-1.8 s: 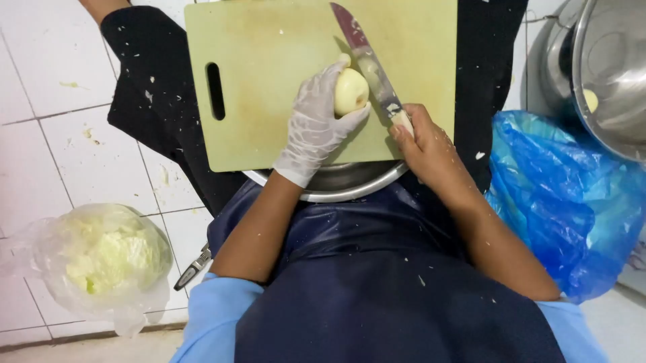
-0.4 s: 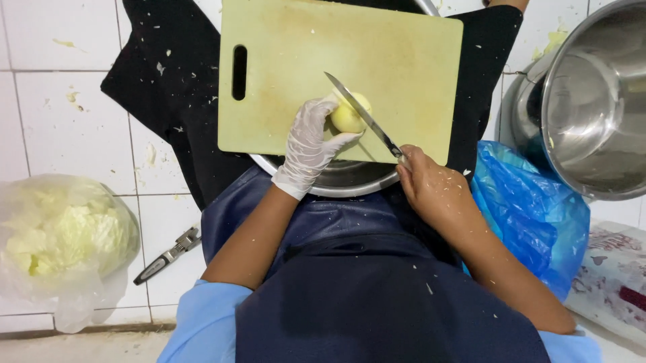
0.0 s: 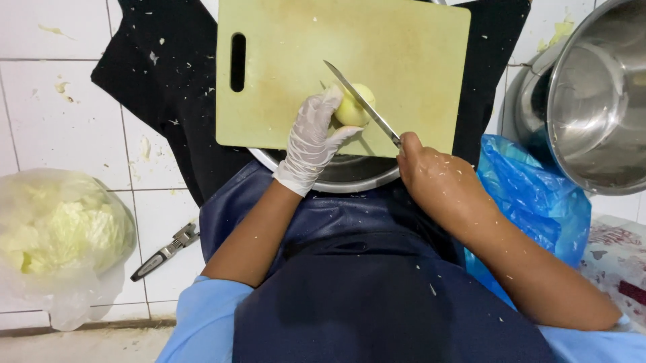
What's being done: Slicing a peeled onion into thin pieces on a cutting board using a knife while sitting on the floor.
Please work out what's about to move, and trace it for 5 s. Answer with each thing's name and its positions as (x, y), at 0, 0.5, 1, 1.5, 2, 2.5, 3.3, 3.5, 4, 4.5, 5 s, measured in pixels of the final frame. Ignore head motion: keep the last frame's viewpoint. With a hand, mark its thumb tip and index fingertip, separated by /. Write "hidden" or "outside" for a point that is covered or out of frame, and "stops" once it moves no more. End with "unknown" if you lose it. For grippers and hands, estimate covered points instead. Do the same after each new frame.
kitchen knife with cream handle: (371, 112) (382, 116) (390, 118) (367, 134) (358, 120) (366, 139) (353, 95) (352, 75) (356, 109) (348, 95) (381, 104)
peeled onion: (353, 106) (363, 115) (363, 115) (363, 115) (314, 103) (329, 139) (343, 107) (339, 90) (338, 113) (340, 127) (340, 127)
light green cutting board: (341, 76) (341, 76) (341, 76) (341, 76) (341, 76) (352, 115) (348, 94) (341, 79) (340, 76) (347, 83) (347, 83)
left hand: (361, 129)/(341, 95) (376, 56)/(356, 12) (411, 46)/(402, 25) (379, 96)/(361, 39) (341, 117)/(309, 75) (354, 154)/(321, 119) (360, 125)/(342, 71) (342, 109)/(338, 53) (349, 134)/(336, 98) (336, 144)/(323, 89) (331, 138)/(348, 41)
right hand: (405, 163)/(412, 152) (404, 158)/(416, 148) (403, 152)/(416, 143) (379, 163)/(390, 158) (378, 155)/(385, 145) (397, 173)/(402, 159) (375, 135)/(382, 114) (375, 113)/(380, 97) (377, 151)/(385, 140) (368, 132)/(380, 106) (369, 167)/(359, 161)

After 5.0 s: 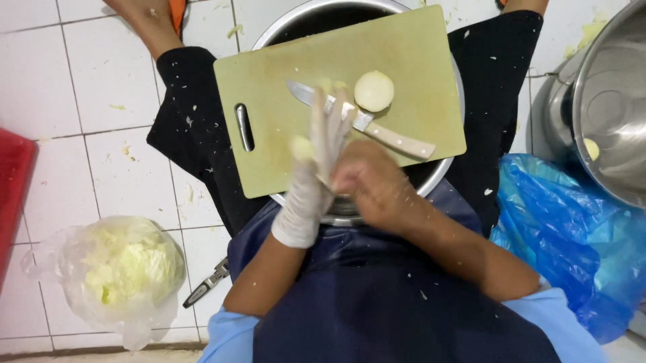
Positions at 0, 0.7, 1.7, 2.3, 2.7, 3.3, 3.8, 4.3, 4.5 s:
kitchen knife with cream handle: (363, 122) (363, 122) (363, 122) (363, 122) (363, 122) (363, 122) (346, 128) (346, 147) (347, 147)
left hand: (294, 165)/(316, 89) (313, 143)/(319, 93) (293, 62)/(297, 7) (171, 11)/outside (336, 40)/outside (310, 60)/(273, 14) (346, 169)/(337, 135) (340, 172)/(324, 146) (337, 170)/(324, 146)
right hand: (337, 184)/(333, 181) (325, 183)/(323, 179) (311, 206)/(304, 169) (303, 229)/(297, 227) (270, 153)/(258, 132) (259, 227)/(255, 222) (381, 157)/(375, 135) (378, 182)/(381, 162) (379, 182)/(383, 168)

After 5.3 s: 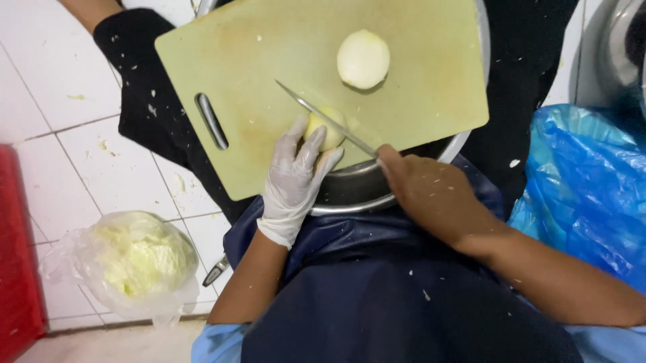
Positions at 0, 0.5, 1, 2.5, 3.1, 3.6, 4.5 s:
kitchen knife with cream handle: (339, 128) (329, 108) (320, 114) (333, 124) (331, 111) (332, 104) (334, 120)
right hand: (385, 170)/(390, 156) (376, 153)/(369, 133) (376, 145)/(360, 124) (385, 164)/(390, 150) (376, 157)/(380, 142) (376, 152)/(373, 132) (379, 162)/(381, 141)

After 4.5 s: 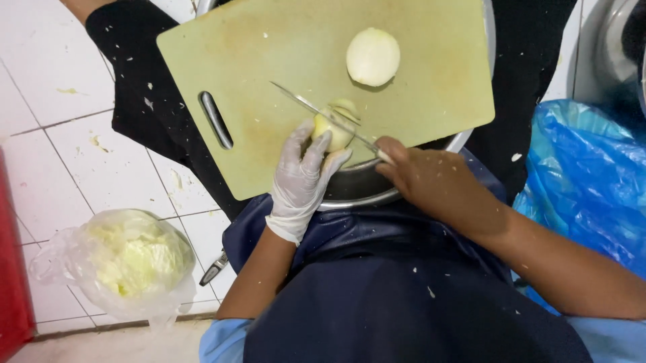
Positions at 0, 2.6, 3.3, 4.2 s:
kitchen knife with cream handle: (339, 124) (419, 64) (256, 130) (194, 158)
peeled onion: (334, 129) (304, 148) stops
handheld metal knife sharpener: (215, 268) (198, 130) (296, 132) (237, 158)
left hand: (344, 152)/(326, 131) (220, 144)/(226, 139) (285, 217)/(295, 201) (230, 211)/(221, 192)
right hand: (385, 164)/(386, 142) (449, 115)/(452, 85) (364, 200)/(361, 153) (259, 175)/(258, 157)

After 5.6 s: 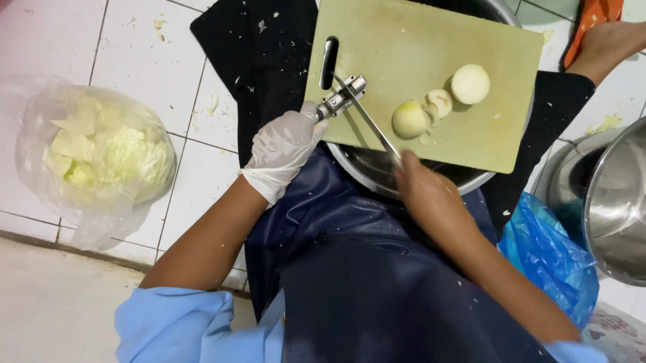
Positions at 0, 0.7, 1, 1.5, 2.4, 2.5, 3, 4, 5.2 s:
kitchen knife with cream handle: (369, 121) (352, 90) (391, 129) (356, 88) (356, 94) (365, 103) (355, 98) (359, 92) (407, 135)
handheld metal knife sharpener: (335, 102) (339, 102) (334, 108) (358, 112) (351, 114) (350, 111) (349, 117) stops
left hand: (324, 127)/(306, 116) (326, 129)/(310, 114) (324, 133)/(308, 117) (346, 136)/(331, 124) (338, 138)/(324, 119) stops
right hand: (400, 177)/(406, 165) (377, 141)/(384, 130) (417, 183)/(425, 167) (386, 134)/(385, 117) (382, 143)/(388, 128) (388, 162)/(395, 148) (383, 146)/(389, 131) (383, 144)/(391, 131) (424, 195)/(434, 177)

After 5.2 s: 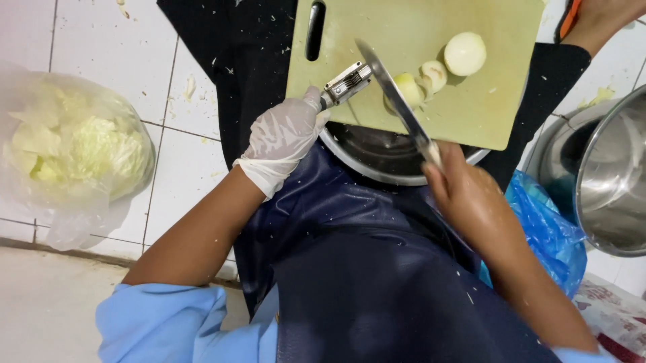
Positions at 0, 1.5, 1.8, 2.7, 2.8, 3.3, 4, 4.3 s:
kitchen knife with cream handle: (402, 106) (429, 109) (430, 114) (404, 115) (397, 113) (403, 108) (399, 107) (389, 105)
peeled onion: (406, 92) (406, 92) (399, 101) (385, 103) (385, 103) (385, 107) (387, 101) (384, 105)
left hand: (324, 114)/(310, 92) (317, 123)/(304, 94) (406, 131)/(401, 90) (394, 127)/(393, 96) (395, 126)/(395, 98) (390, 127)/(393, 98) (395, 123)/(401, 94) (392, 125)/(396, 100)
right hand: (421, 170)/(432, 150) (442, 166)/(446, 149) (444, 165)/(448, 152) (428, 167)/(429, 164) (423, 167)/(424, 161) (427, 156)/(428, 146) (426, 158)/(428, 145) (423, 157)/(418, 140)

